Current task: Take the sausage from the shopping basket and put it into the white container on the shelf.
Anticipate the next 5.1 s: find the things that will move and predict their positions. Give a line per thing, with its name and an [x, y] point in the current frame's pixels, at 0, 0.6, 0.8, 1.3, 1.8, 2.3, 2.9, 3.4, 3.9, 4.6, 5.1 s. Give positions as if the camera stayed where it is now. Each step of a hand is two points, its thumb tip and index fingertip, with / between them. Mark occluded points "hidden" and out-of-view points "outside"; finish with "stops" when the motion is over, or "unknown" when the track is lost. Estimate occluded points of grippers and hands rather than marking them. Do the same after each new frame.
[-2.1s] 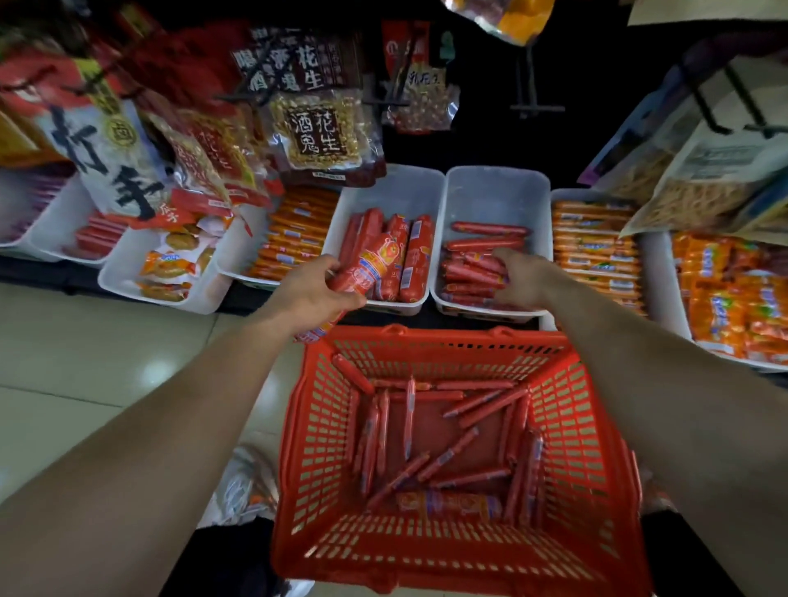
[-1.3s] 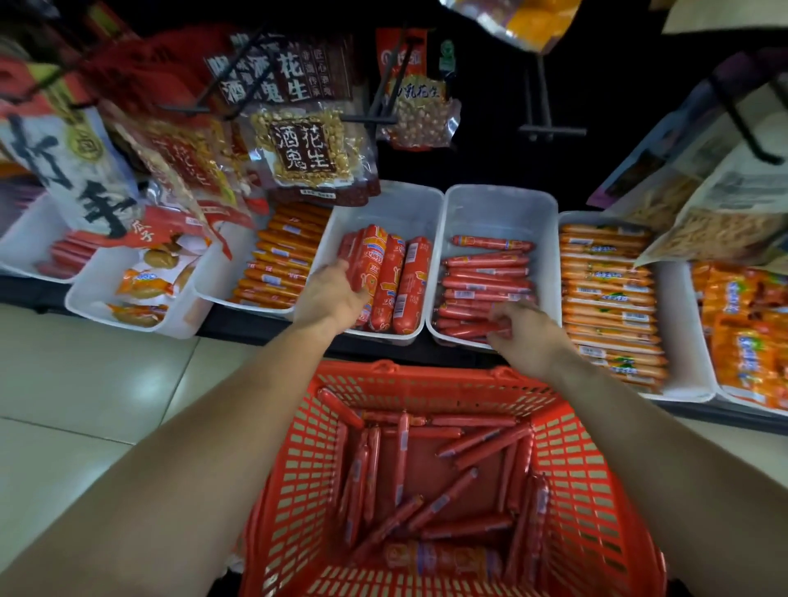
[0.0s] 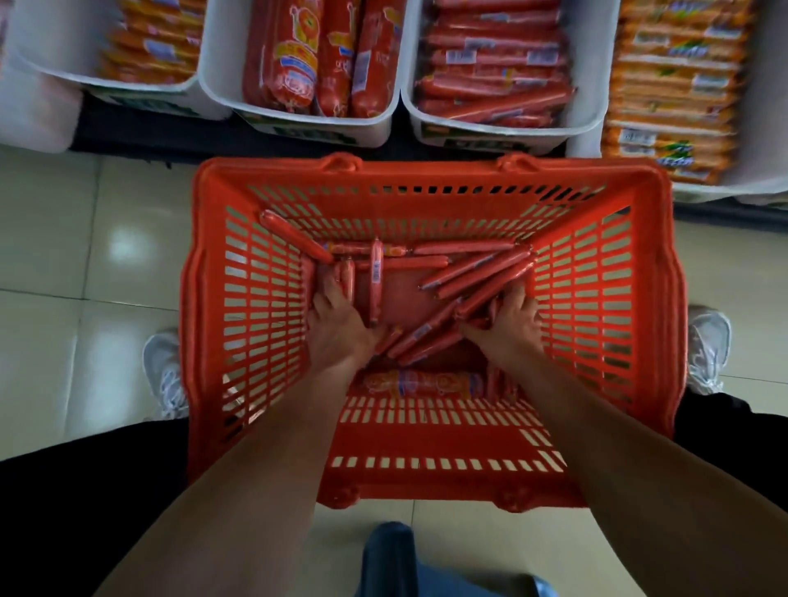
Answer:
bunch of thin red sausages: [348, 302] [372, 321] [370, 322] [374, 325] [333, 298] [292, 135] outside [530, 28] [486, 46] [501, 42] [499, 54]
bunch of thin red sausages: [502, 345] [495, 347] [490, 349] [457, 361] [513, 293] outside [499, 80] [538, 83] [488, 103] [496, 102] [494, 93]
left hand: [388, 324]/[320, 273] [383, 331]/[362, 314] [382, 332]/[360, 311] [392, 337]/[370, 303] [361, 325]/[354, 269] [329, 157]/[294, 80] [428, 13]/outside [534, 75]/outside [475, 50]/outside [470, 60]/[483, 4] [433, 72]/[442, 34]
right hand: [458, 323]/[523, 283] [472, 351]/[504, 319] [467, 362]/[500, 325] [427, 380]/[439, 338] [463, 315]/[486, 252] [488, 17]/outside [527, 100]/[507, 40] [599, 7]/outside [512, 45]/outside [537, 37]/outside [548, 40]/outside

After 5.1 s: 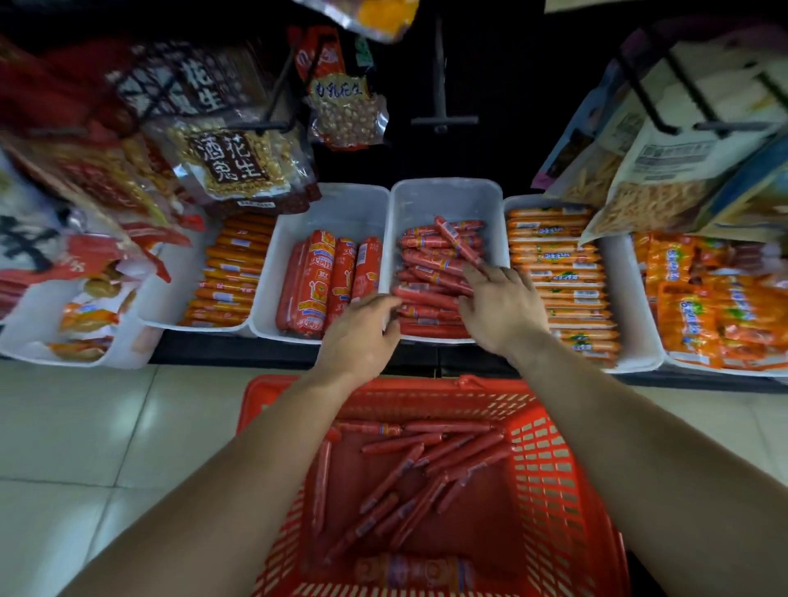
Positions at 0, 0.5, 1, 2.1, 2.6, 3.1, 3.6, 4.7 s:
bunch of thin red sausages: [389, 502] [389, 502] [383, 507] [382, 503] [366, 475] [341, 403] [330, 284] [392, 237]
bunch of thin red sausages: [465, 452] [465, 452] [461, 456] [455, 491] [459, 484] [469, 414] [442, 269] [444, 295]
left hand: [395, 320]/[399, 297] [353, 531]/[352, 487] [382, 541]/[360, 497] [387, 535]/[369, 491] [379, 509]/[362, 478] [363, 446]/[336, 427] [354, 301]/[342, 277] [398, 271]/[387, 240]
right hand: [463, 296]/[466, 262] [484, 490]/[484, 446] [461, 523]/[453, 450] [452, 528]/[465, 483] [443, 519]/[456, 482] [456, 469]/[474, 413] [436, 304]/[446, 251] [471, 279]/[486, 262]

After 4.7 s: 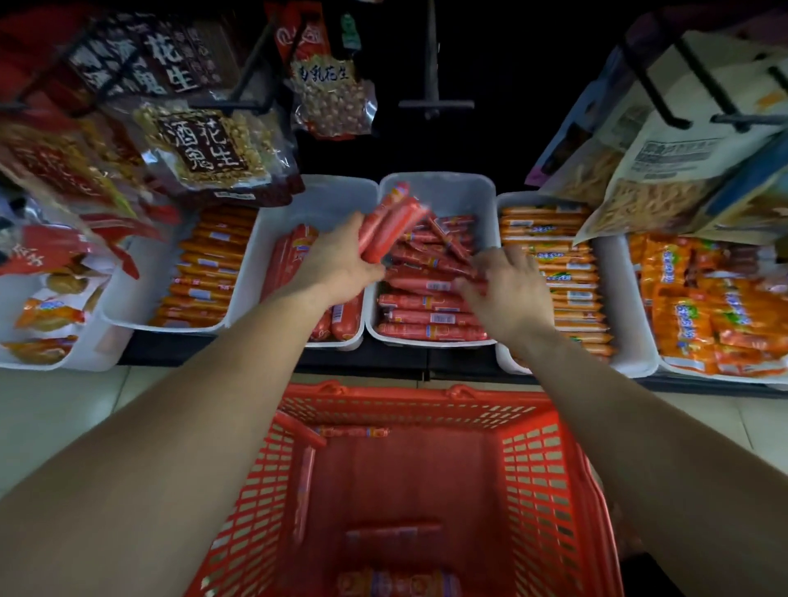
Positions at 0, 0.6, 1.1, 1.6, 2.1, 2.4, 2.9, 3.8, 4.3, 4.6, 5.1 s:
bunch of thin red sausages: [379, 234] [427, 255] [424, 264] [437, 255] stops
bunch of thin red sausages: [433, 295] [436, 310] [429, 312] [431, 319] stops
pair of thin red sausages: [303, 474] [303, 474] [303, 474] [303, 474] [303, 474] [312, 471] [328, 471] [324, 495] [335, 485] [328, 467] [304, 354]
pair of thin red sausages: [394, 532] [394, 532] [394, 532] [394, 532] [394, 532] [401, 525] [412, 462] [364, 475] [442, 497] [443, 503] [452, 312]
left hand: [385, 270]/[373, 237] [415, 294]/[412, 255] [389, 292]/[385, 257] [326, 499]/[325, 477] [329, 533]/[297, 483] [332, 509]/[300, 460] [318, 467]/[326, 446] [337, 527]/[337, 496] [340, 494]/[331, 471] [337, 481]/[321, 462] [315, 381]/[308, 368]
right hand: [462, 279]/[478, 262] [445, 282]/[447, 252] [441, 282]/[454, 246] [421, 475]/[423, 451] [412, 540]/[401, 512] [414, 529]/[410, 508] [414, 474]/[424, 456] [360, 491]/[361, 460] [452, 527]/[454, 481] [448, 537]/[446, 502] [470, 355]/[467, 308]

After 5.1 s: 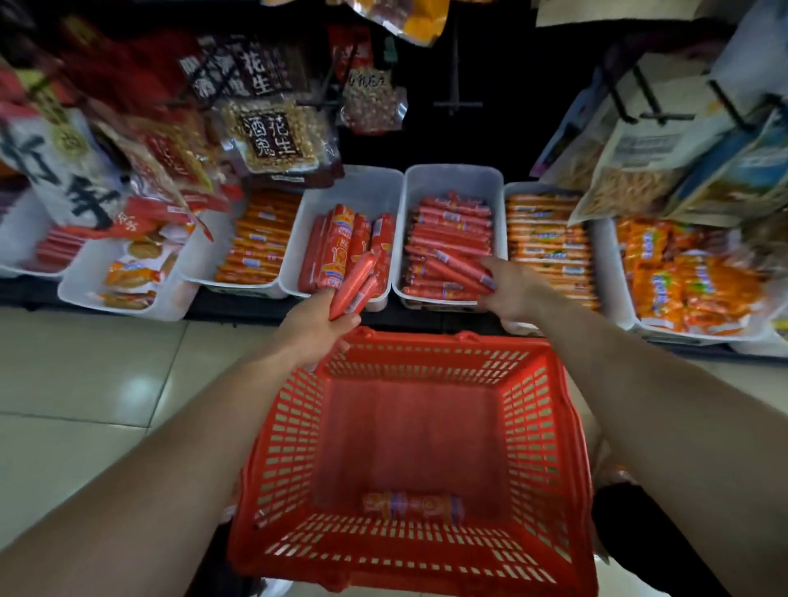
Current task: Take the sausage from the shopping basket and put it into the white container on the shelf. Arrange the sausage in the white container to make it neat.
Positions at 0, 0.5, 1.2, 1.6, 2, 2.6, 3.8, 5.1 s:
thick red sausage with orange label: [412, 506] [412, 506] [412, 506] [412, 506] [412, 506] [452, 443] [357, 238] [359, 234]
pair of thin red sausages: [348, 295] [435, 241] [442, 266] [442, 266] [442, 266] [442, 266] hidden hidden
pair of thin red sausages: [464, 271] [457, 255] [457, 255] [457, 255] hidden hidden hidden hidden
left hand: [357, 315]/[352, 306] [435, 255]/[433, 241] [402, 334]/[399, 304] [383, 438]/[384, 411] [368, 464]/[364, 439] [354, 445]/[349, 430] [286, 284]/[279, 270] [298, 255]/[300, 252]
right hand: [477, 306]/[476, 270] [516, 282]/[523, 263] [513, 331]/[515, 307] [467, 432]/[466, 408] [412, 506]/[414, 485] [454, 462]/[467, 435] [351, 246]/[373, 233] [337, 260]/[338, 225]

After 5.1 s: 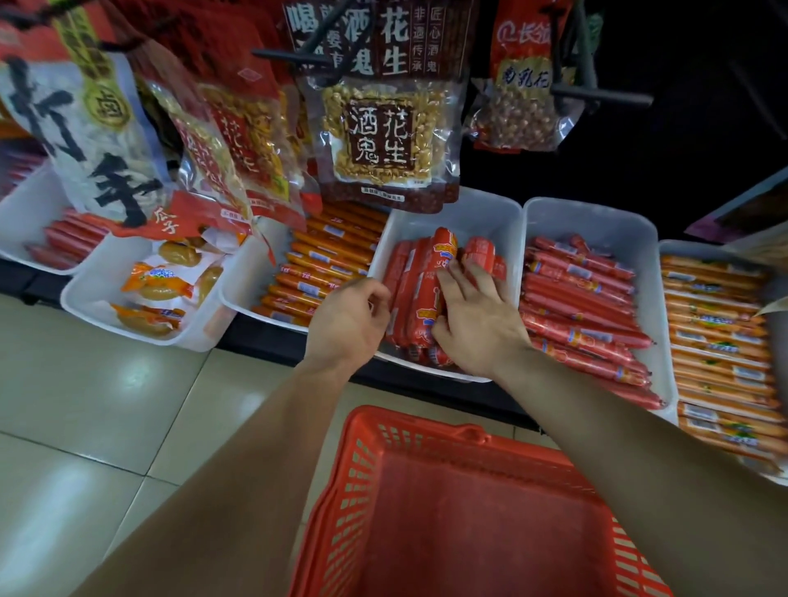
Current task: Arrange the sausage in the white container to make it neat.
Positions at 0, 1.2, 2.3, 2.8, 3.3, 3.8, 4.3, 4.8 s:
thick red sausage with orange label: [474, 286] [477, 300] [498, 303] [493, 304] [493, 303] [492, 308] [488, 301] [481, 317]
thick red sausage with barcode: [405, 286] [392, 287] [390, 284] [393, 277] stops
left hand: [385, 299]/[387, 295] [378, 311]/[378, 284] [458, 333]/[471, 307] [447, 329]/[460, 301] [424, 324]/[424, 286] [420, 315]/[417, 275] [419, 310]/[409, 267] [425, 314]/[380, 258]
right hand: [436, 315]/[442, 265] [413, 329]/[416, 281] [488, 309]/[480, 271] [475, 313]/[476, 270] [466, 311]/[472, 274] [466, 316]/[491, 264] [443, 342]/[473, 284] [425, 257]/[453, 243]

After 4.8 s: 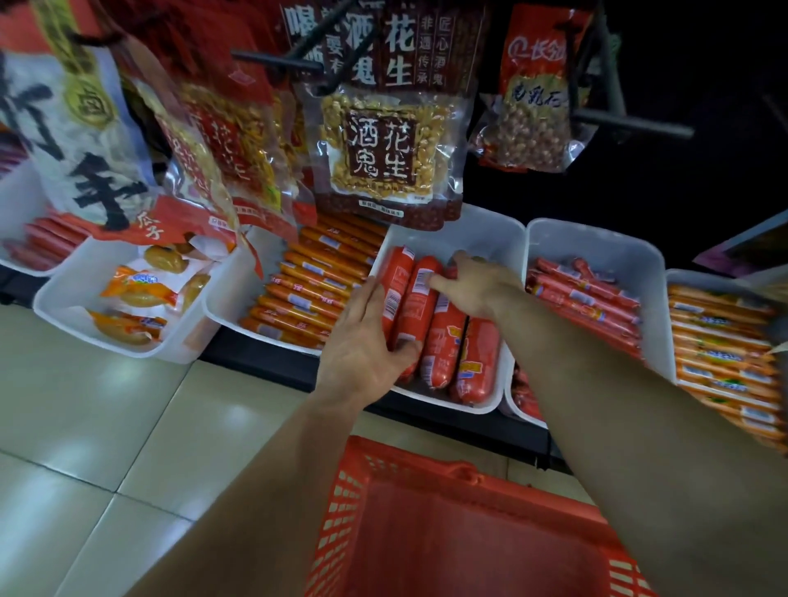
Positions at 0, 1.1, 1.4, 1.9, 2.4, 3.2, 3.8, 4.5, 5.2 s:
thick red sausage: [415, 314] [407, 341] [410, 337] [415, 318] stops
thick red sausage with orange label: [479, 345] [474, 359] [474, 359] [484, 337] [488, 324] [494, 311] stops
thick red sausage with barcode: [392, 295] [385, 315] [387, 314] [386, 315] [390, 306] stops
thick red sausage with barcode: [445, 332] [443, 353] [445, 347] [445, 337] [448, 326] stops
left hand: [420, 337]/[375, 275] [405, 400]/[372, 288] [406, 399]/[372, 288] [409, 397]/[368, 295] [418, 382]/[374, 298] [565, 384]/[564, 344] [546, 345]/[544, 293] [547, 338]/[546, 282] [542, 339]/[547, 288]
right hand: [423, 275]/[452, 261] [380, 278]/[402, 256] [385, 278]/[402, 260] [443, 359]/[473, 314] [452, 348]/[475, 304] [595, 396]/[600, 341] [602, 325]/[608, 290] [551, 287]/[585, 245] [552, 298]/[556, 279]

